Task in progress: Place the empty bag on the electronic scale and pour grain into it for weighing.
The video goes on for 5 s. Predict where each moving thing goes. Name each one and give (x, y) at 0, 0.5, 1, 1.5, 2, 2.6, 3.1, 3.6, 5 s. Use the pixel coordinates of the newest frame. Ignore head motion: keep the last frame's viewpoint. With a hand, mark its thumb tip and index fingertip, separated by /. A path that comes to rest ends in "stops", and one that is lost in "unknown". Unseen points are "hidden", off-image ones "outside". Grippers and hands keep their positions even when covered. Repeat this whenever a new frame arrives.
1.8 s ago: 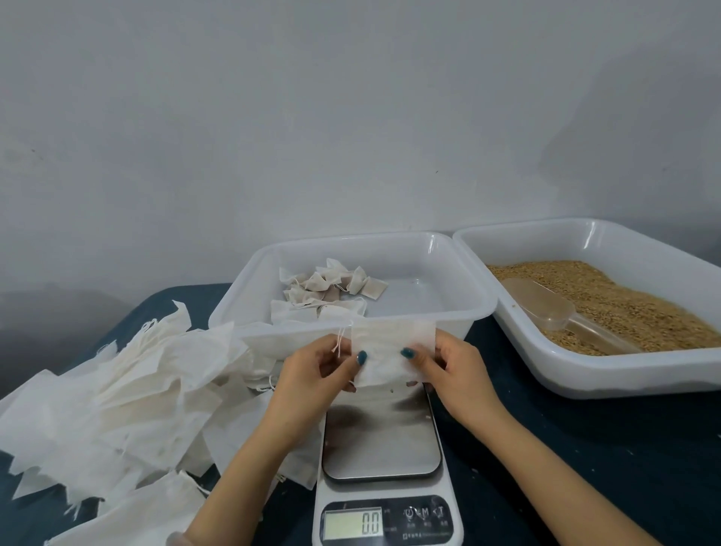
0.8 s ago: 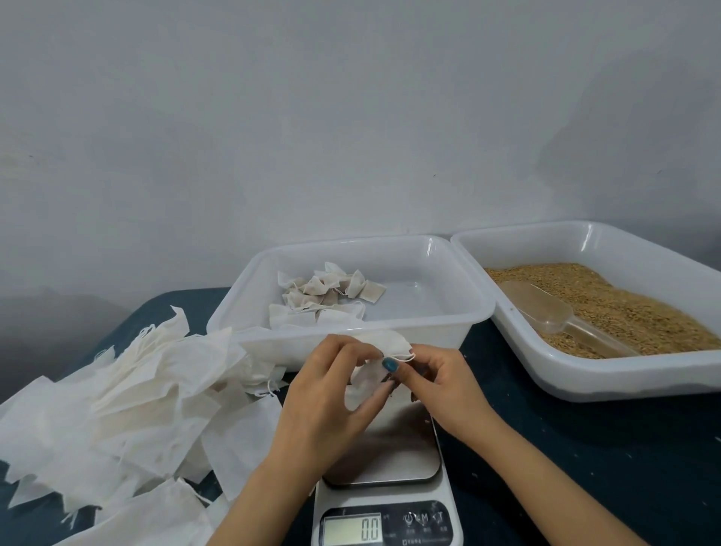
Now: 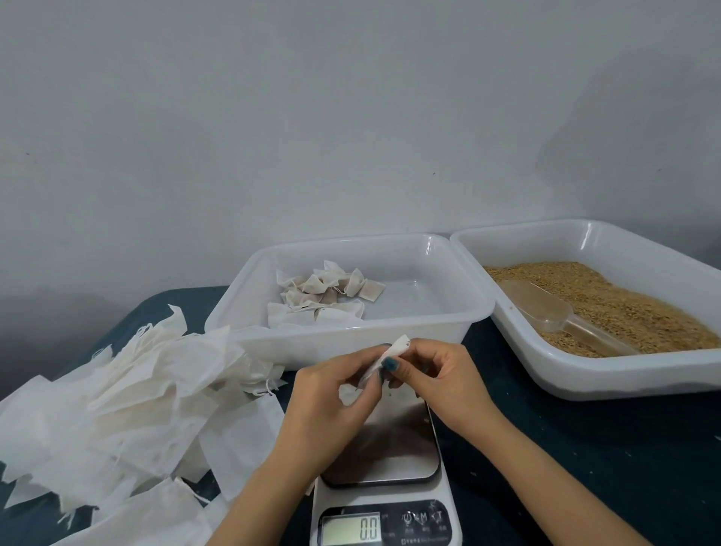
white drawstring filter bag: (377, 369) (382, 365) (367, 373) (378, 396) (364, 383) (361, 407) (353, 397) (352, 385) (355, 386)
left hand: (379, 373)/(397, 342) (379, 367)/(392, 354) (364, 390)/(353, 382) (408, 407)/(394, 365) (373, 403)/(367, 372) (377, 425)/(375, 414) (372, 407)/(369, 397) (372, 389)/(365, 386) (373, 393)/(367, 387)
right hand: (384, 360)/(380, 360) (382, 368)/(380, 365) (394, 387)/(411, 398) (386, 377)/(402, 383) (394, 381)/(386, 355) (359, 438)/(387, 436) (355, 428)/(354, 393) (560, 321)/(565, 321) (539, 313)/(549, 313)

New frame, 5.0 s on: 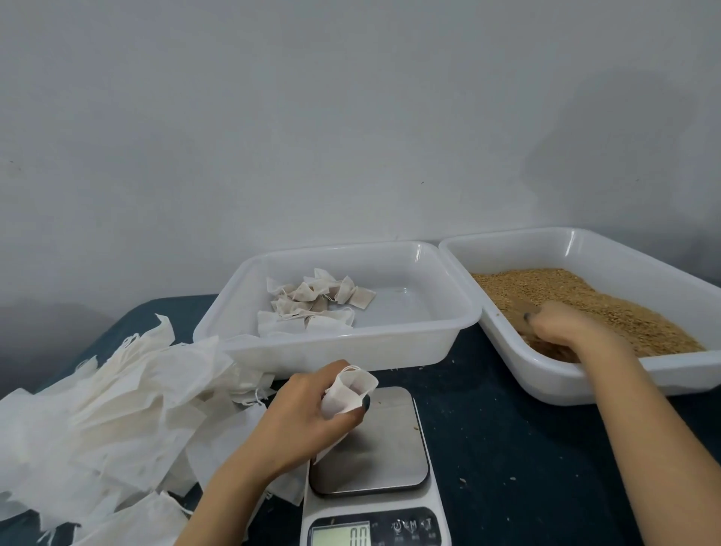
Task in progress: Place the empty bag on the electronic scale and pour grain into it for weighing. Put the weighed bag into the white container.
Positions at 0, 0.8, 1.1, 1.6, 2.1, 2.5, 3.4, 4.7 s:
white drawstring filter bag: (345, 395) (351, 383) (349, 375) (336, 369) (321, 378) (332, 388) (331, 404) (331, 390)
clear plastic scoop: (530, 320) (536, 317) (542, 303) (462, 279) (394, 338) (387, 341) (382, 334) (521, 296)
left hand: (362, 401)/(357, 396) (365, 394)/(359, 384) (361, 387)/(357, 378) (359, 371)/(363, 367) (341, 383)/(342, 365) (349, 395)/(338, 377) (356, 387)/(354, 376) (332, 336)/(333, 360)
right hand: (525, 319)/(535, 319) (552, 315)/(574, 327) (569, 298)/(583, 325) (502, 272)/(488, 274) (433, 314)/(416, 312) (423, 304)/(401, 297) (418, 288)/(399, 277) (544, 299)/(557, 316)

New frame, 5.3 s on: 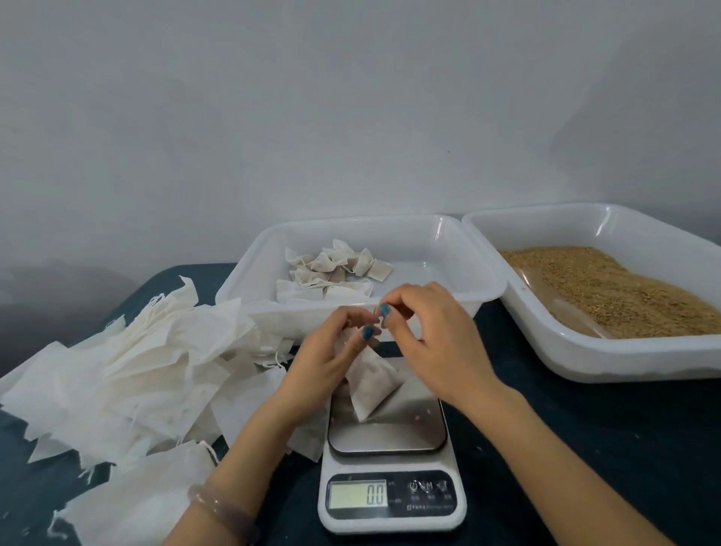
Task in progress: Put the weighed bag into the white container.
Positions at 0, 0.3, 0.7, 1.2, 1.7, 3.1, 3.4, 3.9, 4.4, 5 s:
white drawstring filter bag: (370, 377) (365, 378) (364, 377) (363, 376) (362, 375) (346, 294) (346, 294) (346, 294) (346, 294) hidden
white drawstring filter bag: (246, 400) (246, 400) (246, 400) (246, 400) (246, 400) (246, 400) (256, 430) (256, 436) (285, 423) (370, 352)
left hand: (373, 321)/(379, 323) (346, 320)/(360, 317) (335, 318)/(353, 319) (333, 322)/(347, 324) (351, 329)/(359, 324) (320, 367)/(324, 367) (265, 405)/(290, 386) (280, 401)/(288, 387) (307, 365)/(305, 364) (381, 321)/(383, 321)
right hand: (385, 311)/(379, 314) (402, 323)/(419, 355) (402, 330)/(427, 364) (403, 329)/(427, 363) (402, 331)/(427, 365) (400, 333)/(424, 367) (400, 333)/(426, 367) (401, 333)/(425, 367) (401, 332)/(426, 367) (381, 333)/(377, 333)

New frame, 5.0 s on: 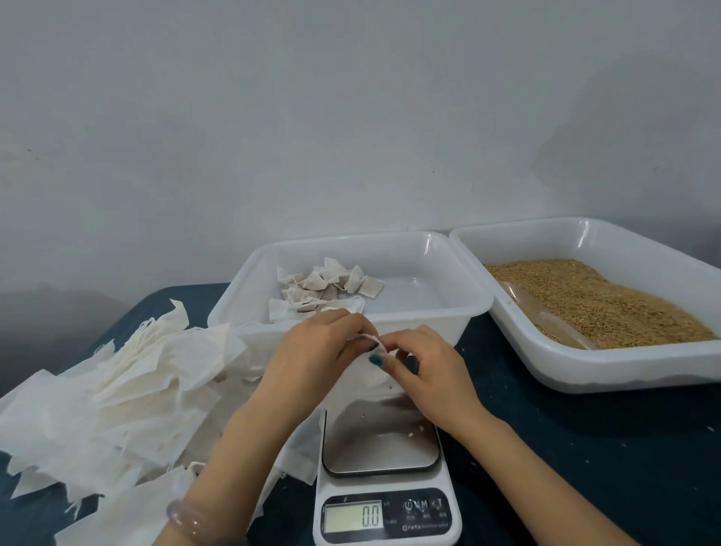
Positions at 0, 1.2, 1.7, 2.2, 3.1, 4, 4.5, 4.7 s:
white drawstring filter bag: (358, 371) (375, 357) (369, 354) (368, 358) (369, 358) (359, 354) (361, 368) (362, 367)
clear plastic scoop: (544, 316) (544, 316) (544, 316) (544, 316) (544, 316) (533, 309) (536, 307) (532, 303)
left hand: (372, 338)/(374, 338) (368, 381)/(364, 342) (360, 373)/(362, 346) (365, 385)/(357, 351) (385, 372)/(374, 355) (367, 365)/(365, 343) stops
right hand: (372, 350)/(369, 350) (378, 349)/(387, 365) (377, 358)/(392, 349) (366, 360)/(366, 356) (377, 346)/(378, 341) (546, 319)/(560, 323) (547, 312)/(564, 319) (555, 315)/(551, 315)

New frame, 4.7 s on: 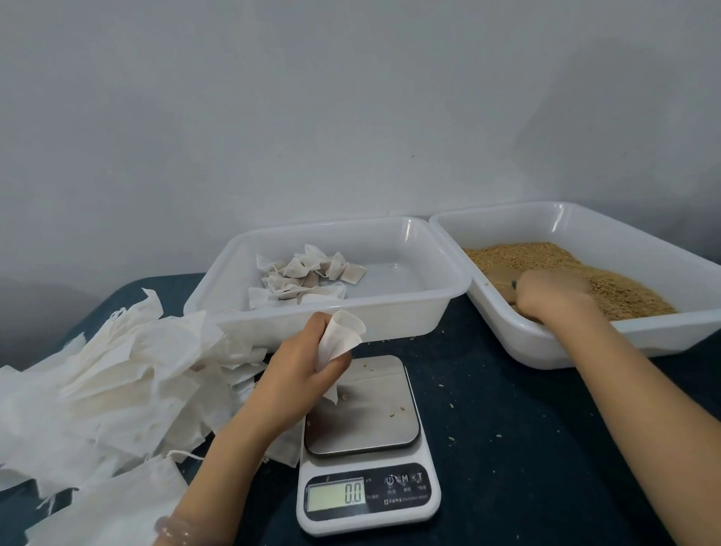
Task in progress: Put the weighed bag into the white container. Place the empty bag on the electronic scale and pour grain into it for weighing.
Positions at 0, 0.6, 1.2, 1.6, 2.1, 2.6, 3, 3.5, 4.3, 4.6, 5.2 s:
white drawstring filter bag: (337, 344) (336, 344) (326, 342) (319, 345) (325, 357) (327, 361) (325, 369) (324, 380) (292, 357) (311, 354) (354, 368)
clear plastic scoop: (508, 284) (498, 264) (412, 234) (389, 291) (375, 306) (366, 294) (364, 289) (367, 284) (443, 239) (505, 280) (515, 296)
left hand: (347, 352)/(345, 333) (345, 352)/(343, 337) (333, 353)/(337, 336) (329, 350)/(328, 339) (343, 361)/(335, 338) (350, 355)/(338, 329) (349, 350)/(340, 323) (340, 345)/(339, 344) (292, 319)/(300, 330) (312, 304)/(314, 317) (333, 339)/(334, 327)
right hand: (530, 295)/(527, 296) (514, 266)/(526, 288) (450, 248)/(442, 241) (431, 279)/(416, 265) (413, 276)/(392, 261) (398, 261)/(381, 243) (399, 247)/(384, 230) (405, 244)/(390, 226) (487, 246)/(480, 236) (520, 281)/(539, 298) (378, 288)/(370, 293)

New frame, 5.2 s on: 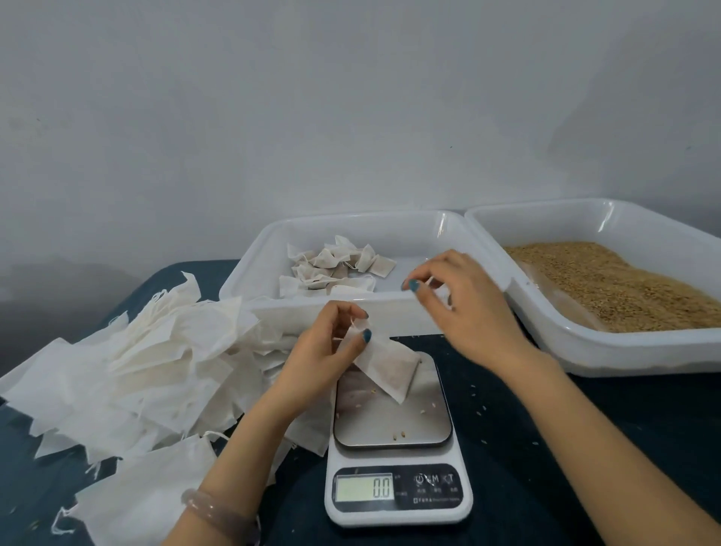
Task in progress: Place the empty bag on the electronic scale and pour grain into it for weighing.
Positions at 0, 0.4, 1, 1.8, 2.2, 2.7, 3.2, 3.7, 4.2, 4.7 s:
white drawstring filter bag: (385, 362) (383, 367) (383, 366) (301, 300) (305, 282) (300, 285) stops
white drawstring filter bag: (311, 426) (311, 426) (311, 426) (311, 426) (311, 426) (311, 426) (306, 415) (308, 381) (368, 323) (376, 328)
left hand: (365, 332)/(366, 320) (361, 328)/(370, 313) (371, 336)/(369, 326) (289, 256)/(311, 262) (301, 267)/(301, 278) (325, 341)/(324, 339) (321, 386)/(324, 377) (325, 346)/(318, 339) (348, 307)/(341, 308) (378, 315)/(357, 288)
right hand: (414, 283)/(405, 287) (413, 319)/(427, 344) (416, 322)/(432, 351) (418, 322)/(437, 350) (414, 324)/(429, 352) (415, 323)/(432, 352) (415, 326)/(427, 351) (406, 323)/(415, 351) (397, 325)/(390, 333) (403, 327)/(405, 318)

